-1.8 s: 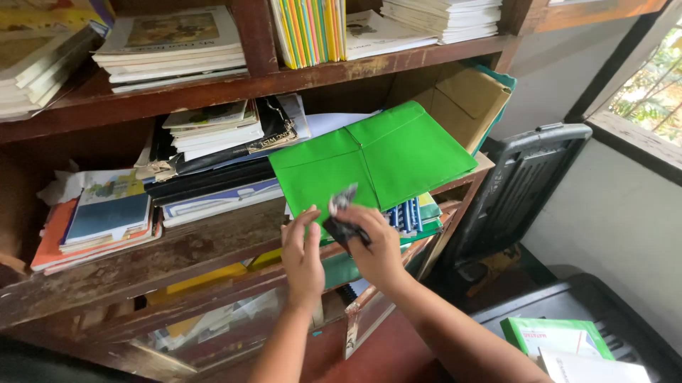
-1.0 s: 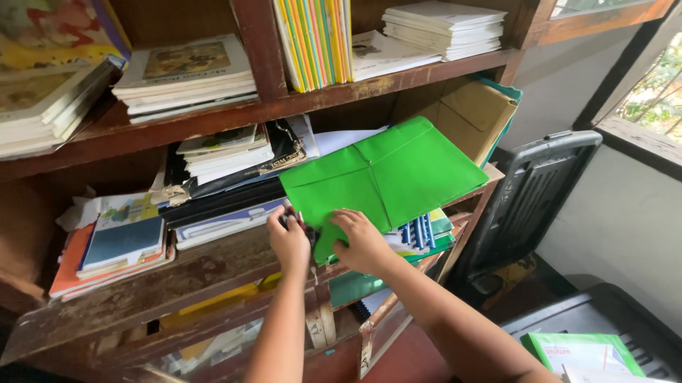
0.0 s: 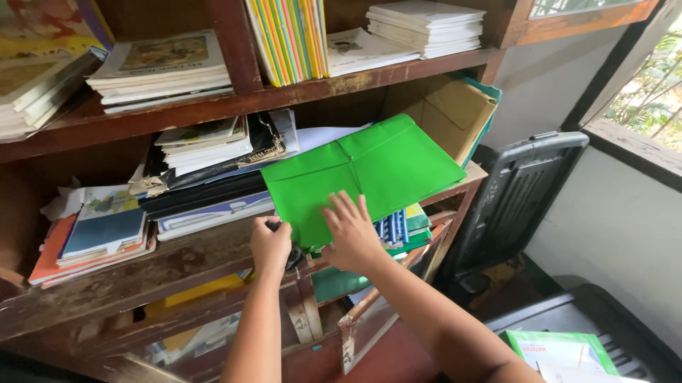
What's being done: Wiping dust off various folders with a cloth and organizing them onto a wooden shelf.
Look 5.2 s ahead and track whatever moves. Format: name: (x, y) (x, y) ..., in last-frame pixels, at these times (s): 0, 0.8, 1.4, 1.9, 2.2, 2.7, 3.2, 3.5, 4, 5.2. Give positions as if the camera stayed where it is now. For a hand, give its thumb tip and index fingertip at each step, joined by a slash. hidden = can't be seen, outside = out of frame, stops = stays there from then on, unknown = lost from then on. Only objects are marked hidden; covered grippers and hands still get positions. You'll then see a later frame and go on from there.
bright green envelope folder: (360, 181) (369, 177) (397, 156) (417, 76) (449, 72) (364, 187) (358, 186) (356, 191) (361, 189) (354, 189)
dark plaid cloth: (286, 245) (304, 228) (398, 209) (419, 167) (408, 152) (356, 206) (346, 191) (334, 186) (338, 187) (404, 137)
left hand: (287, 227)/(280, 222) (294, 220)/(286, 218) (399, 205)/(388, 175) (463, 191)/(418, 142) (451, 188)/(444, 133) (357, 232)/(369, 215) (350, 201)/(352, 179) (356, 204)/(345, 172) (359, 202)/(350, 179) (370, 188)/(348, 166)
right hand: (327, 250)/(321, 210) (363, 222)/(359, 196) (412, 179)/(420, 157) (482, 123)/(478, 126) (536, 100)/(513, 107) (419, 197)/(410, 198) (402, 227)/(400, 237) (369, 198)/(380, 154) (362, 199)/(366, 166) (381, 153)/(393, 148)

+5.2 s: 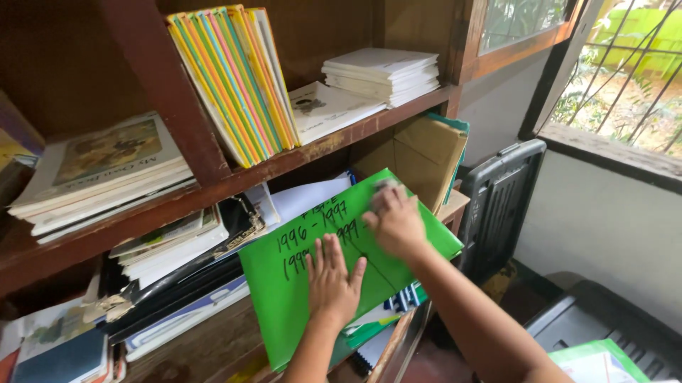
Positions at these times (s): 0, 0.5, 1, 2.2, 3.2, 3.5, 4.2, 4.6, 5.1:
bright green envelope folder: (343, 261) (347, 264) (349, 261) (357, 247) (359, 256) stops
dark plaid cloth: (384, 194) (371, 176) (414, 201) hidden (363, 219) (363, 253) (391, 222) (352, 226) (363, 213)
left hand: (361, 258)/(331, 234) (357, 257)/(327, 239) (357, 255)/(328, 238) (287, 269)/(270, 270) (337, 262)/(319, 247) (353, 255)/(335, 242) (369, 262)/(338, 244) (347, 257)/(317, 244) (316, 263)/(313, 252)
right hand: (364, 215)/(374, 206) (362, 204)/(366, 181) (408, 229)/(407, 211) (315, 319)/(293, 294) (363, 246)/(362, 222) (375, 288)/(369, 278) (397, 249)/(392, 237) (355, 251)/(357, 238) (361, 234)/(362, 217)

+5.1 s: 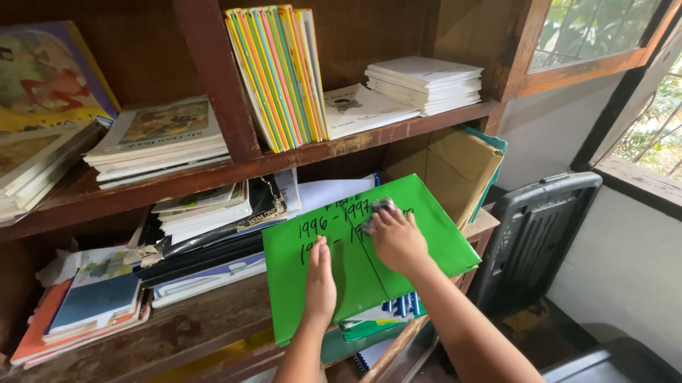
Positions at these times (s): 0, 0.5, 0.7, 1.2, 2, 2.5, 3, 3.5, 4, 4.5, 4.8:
bright green envelope folder: (365, 253) (368, 251) (367, 249) (368, 249) (360, 251) (365, 233) (501, 161) (476, 133) (370, 234) (367, 234) (367, 245)
dark plaid cloth: (378, 213) (355, 246) (338, 241) (356, 236) (313, 271) (351, 227) (626, 156) (565, 178) (433, 245) (457, 198) (392, 209)
left hand: (322, 249)/(324, 240) (321, 267)/(305, 254) (319, 267)/(303, 256) (310, 272)/(285, 261) (296, 263)/(281, 249) (319, 259)/(300, 235) (445, 211)/(398, 180) (450, 151)/(397, 111) (324, 190)/(324, 203) (326, 186)/(326, 204) (362, 235)/(355, 215)
right hand: (372, 232)/(377, 217) (361, 277)/(360, 259) (336, 267)/(337, 256) (351, 263)/(356, 240) (330, 310)/(305, 279) (365, 257)/(352, 237) (553, 158)/(581, 158) (588, 134)/(590, 126) (439, 213)/(432, 220) (432, 208)/(448, 189) (383, 233)/(387, 206)

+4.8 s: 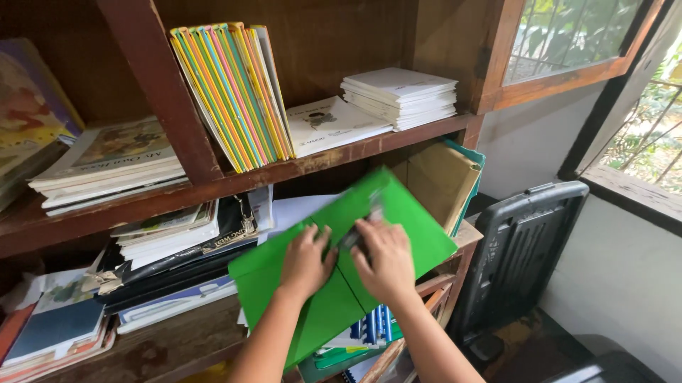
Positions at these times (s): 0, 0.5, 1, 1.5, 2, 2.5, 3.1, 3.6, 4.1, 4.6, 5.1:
bright green envelope folder: (339, 264) (334, 271) (333, 274) (336, 270) (343, 264) (381, 144) outside outside outside outside outside
dark plaid cloth: (362, 226) (352, 232) (360, 236) (366, 234) (388, 239) (441, 140) outside outside outside outside outside
left hand: (334, 252)/(328, 231) (320, 261)/(311, 237) (288, 277)/(248, 266) (281, 276)/(238, 267) (279, 281)/(234, 263) (302, 184)/(255, 152) outside outside outside outside outside
right hand: (353, 252)/(357, 223) (354, 250)/(363, 224) (356, 232)/(385, 192) (365, 234)/(392, 195) (398, 244)/(418, 196) (450, 146)/(512, 82) outside outside outside outside outside

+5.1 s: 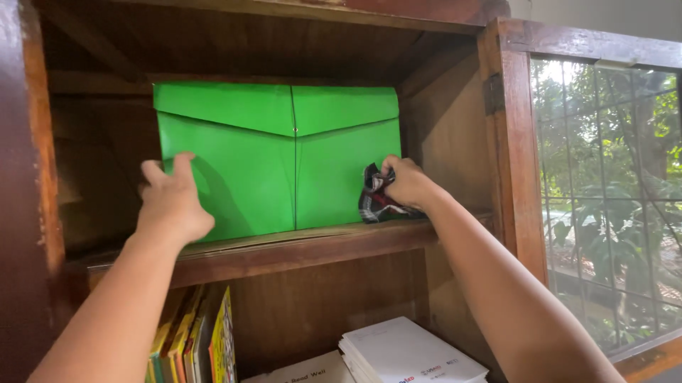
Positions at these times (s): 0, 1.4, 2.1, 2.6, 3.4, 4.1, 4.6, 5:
dark plaid cloth: (378, 196) (376, 204) (379, 203) (317, 206) (313, 210) (310, 204) (363, 337) outside
left hand: (201, 222)/(189, 161) (173, 190)/(174, 171) (193, 222)/(169, 174) (277, 201)/(225, 152) (271, 209)/(234, 144) (260, 199)/(211, 139) (323, 352)/(265, 287) outside
right hand: (386, 193)/(382, 179) (395, 197)/(375, 189) (398, 193)/(373, 181) (348, 193)/(311, 177) (316, 222)/(317, 171) (330, 201)/(318, 187) (374, 348)/(344, 315) outside

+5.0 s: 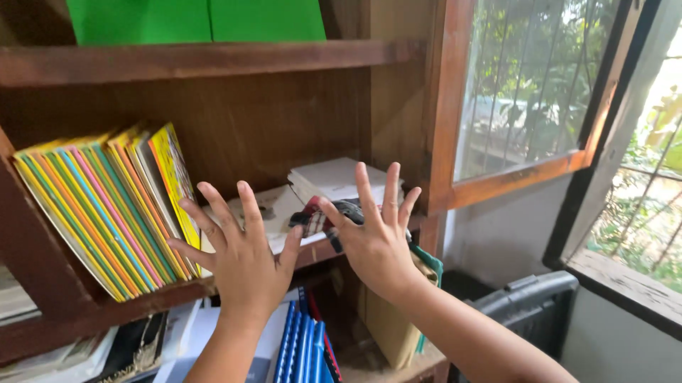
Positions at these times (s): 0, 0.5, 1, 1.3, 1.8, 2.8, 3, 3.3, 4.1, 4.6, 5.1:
dark plaid cloth: (328, 217) (376, 285) (391, 308) (385, 310) (386, 313) (360, 329) (368, 316) (373, 308) (373, 313) (385, 320) outside
tan envelope folder: (392, 324) (392, 324) (392, 324) (392, 324) (392, 324) (368, 317) (366, 328) (358, 318) (352, 311) (347, 342) outside
left hand: (298, 226)/(242, 185) (347, 291)/(304, 258) (365, 316)/(335, 283) (365, 322)/(337, 288) (363, 330)/(342, 292) (368, 339)/(352, 309) (380, 340)/(356, 304) (370, 328)/(346, 303) (350, 300)/(344, 297) (349, 324)/(329, 302) (309, 377)/(309, 353)
right hand: (341, 227)/(320, 198) (379, 292)/(364, 270) (388, 310)/(376, 290) (382, 313)/(373, 296) (384, 314)/(374, 299) (372, 321)/(357, 299) (390, 316)/(375, 291) (379, 317)/(372, 296) (357, 333)/(371, 302) (359, 342)/(381, 309) outside

